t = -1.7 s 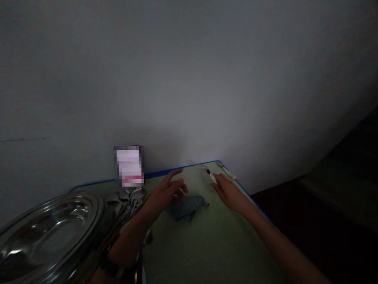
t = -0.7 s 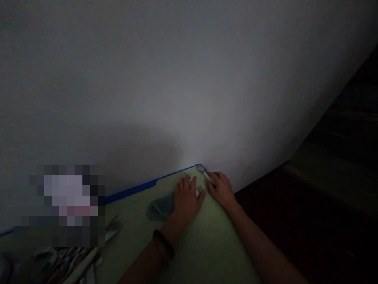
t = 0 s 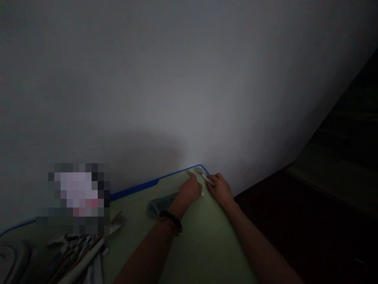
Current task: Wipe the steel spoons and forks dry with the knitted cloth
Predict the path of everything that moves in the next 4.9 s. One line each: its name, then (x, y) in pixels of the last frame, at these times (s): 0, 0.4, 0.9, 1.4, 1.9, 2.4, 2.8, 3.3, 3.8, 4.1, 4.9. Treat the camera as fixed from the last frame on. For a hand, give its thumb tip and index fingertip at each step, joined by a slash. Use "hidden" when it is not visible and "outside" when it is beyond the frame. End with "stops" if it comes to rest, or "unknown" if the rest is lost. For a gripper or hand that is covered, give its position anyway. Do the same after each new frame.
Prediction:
blue-green knitted cloth: (161, 206) (161, 206) (161, 206) (161, 206) (161, 206) (161, 206) (161, 206) (161, 206) (157, 206) (146, 211) (134, 209)
white-handled steel fork: (196, 182) (198, 183) (202, 179) (204, 177) (204, 176) (203, 175) (203, 175) (205, 179) stops
white-handled steel fork: (96, 248) (96, 248) (96, 248) (96, 248) (96, 248) (96, 248) (96, 248) (96, 248) (102, 246) (105, 245) (126, 234)
left hand: (200, 186)/(198, 180) (197, 186)/(198, 177) (206, 182)/(196, 170) (208, 180)/(199, 167) (208, 180)/(200, 167) (208, 181)/(198, 167) (208, 180)/(198, 167) (200, 178)/(197, 173) (144, 229)/(149, 219) (65, 278)/(75, 272) (75, 279)/(82, 261)
right hand: (208, 181)/(207, 176) (209, 181)/(208, 175) (209, 178)/(207, 175) (211, 175)/(209, 174) (211, 176)/(210, 174) (210, 175)/(209, 175) (211, 174)/(208, 175) (209, 175)/(209, 171) (161, 225)/(158, 207) (137, 227)/(142, 212) (121, 222)/(129, 216)

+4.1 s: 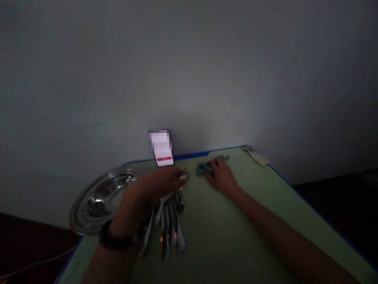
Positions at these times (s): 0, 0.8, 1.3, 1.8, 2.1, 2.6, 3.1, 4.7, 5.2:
blue-green knitted cloth: (208, 166) (201, 163) (210, 157) (218, 153) (216, 156) (217, 156) (204, 163) hidden (200, 163)
white-handled steel fork: (177, 183) (184, 183) (194, 171) (198, 176) (197, 173) (198, 174) (202, 180) (198, 171) (196, 177)
left hand: (185, 180)/(184, 181) (176, 189)/(176, 183) (190, 175)/(191, 177) (194, 177)/(195, 174) (195, 173)/(195, 172) (195, 173)/(194, 175) (201, 178)/(198, 181) (198, 171)/(199, 174) (199, 173)/(199, 180)
right hand: (207, 173)/(208, 165) (194, 167)/(198, 166) (205, 154)/(208, 159) (220, 147)/(218, 153) (216, 149)/(216, 155) (217, 146)/(219, 149) (211, 165)/(215, 166) unknown

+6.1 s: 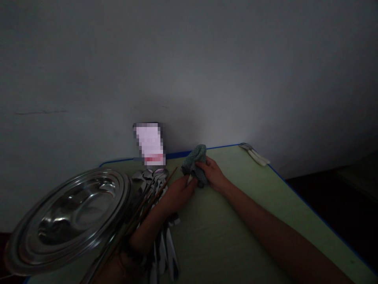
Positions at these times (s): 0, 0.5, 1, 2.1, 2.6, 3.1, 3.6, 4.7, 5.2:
right hand: (196, 162)/(195, 161) (201, 155)/(196, 160) (202, 157)/(199, 161) (200, 156)/(197, 161) (200, 157)/(198, 162) (201, 157)/(198, 161) (200, 157)/(198, 162) (196, 166)/(194, 165) (197, 167)/(198, 162)

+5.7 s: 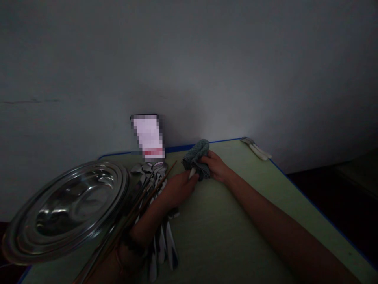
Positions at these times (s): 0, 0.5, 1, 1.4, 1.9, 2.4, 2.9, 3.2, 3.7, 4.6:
blue-green knitted cloth: (197, 159) (197, 158) (197, 158) (197, 158) (197, 158) (197, 158) (196, 157) (189, 163) (157, 170) (157, 187)
white-handled steel fork: (193, 172) (193, 172) (193, 172) (193, 172) (193, 172) (193, 170) (192, 171) (171, 168) (80, 188) (108, 186)
left hand: (199, 175)/(196, 186) (199, 175)/(197, 185) (199, 175)/(197, 184) (198, 175)/(198, 183) (198, 175)/(198, 183) (198, 174)/(198, 183) (196, 174)/(196, 183) (174, 171)/(168, 176) (59, 208)/(101, 198) (100, 198)/(121, 194)
right hand: (197, 160)/(198, 155) (198, 160)/(197, 155) (198, 161)/(198, 155) (198, 161)/(198, 155) (196, 159)/(197, 155) (196, 154)/(194, 153) (194, 156)/(192, 154) (184, 164)/(182, 161) (143, 179)/(145, 169) (146, 201)/(128, 168)

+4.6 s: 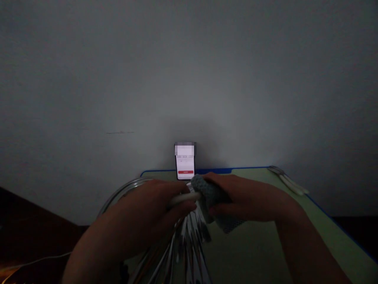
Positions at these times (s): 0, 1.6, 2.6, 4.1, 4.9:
blue-green knitted cloth: (217, 203) hidden (240, 179) (241, 193) (231, 193)
white-handled steel fork: (192, 197) (200, 185) (207, 187) (203, 186) (199, 187)
left hand: (193, 204)/(196, 204) (201, 189)/(207, 188) (203, 189)/(205, 185) (200, 195)/(208, 188) (202, 192)/(201, 200)

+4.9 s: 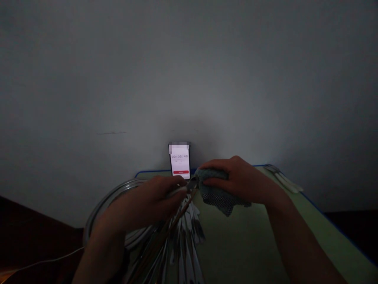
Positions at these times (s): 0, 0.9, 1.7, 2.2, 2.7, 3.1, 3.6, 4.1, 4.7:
blue-green knitted cloth: (220, 191) (210, 162) (199, 189) (220, 212) (226, 215) (225, 208) (226, 203) (243, 199) (241, 201)
white-handled steel fork: (188, 186) (186, 207) (185, 162) (197, 199) (202, 204) (201, 199) (200, 195) (207, 189) (208, 193)
left hand: (190, 191)/(190, 199) (189, 180)/(191, 181) (188, 163)/(183, 161) (194, 197)/(188, 212) (199, 206)/(194, 223) (206, 204)/(202, 215) (199, 193)/(195, 207) (186, 186)/(184, 197) (201, 196)/(200, 194)
right hand: (207, 181)/(197, 174) (214, 148)/(203, 140) (189, 182)/(186, 182) (209, 208)/(215, 210) (216, 213)/(221, 216) (212, 203)/(216, 209) (206, 197)/(212, 202) (226, 201)/(227, 197) (224, 203)/(225, 198)

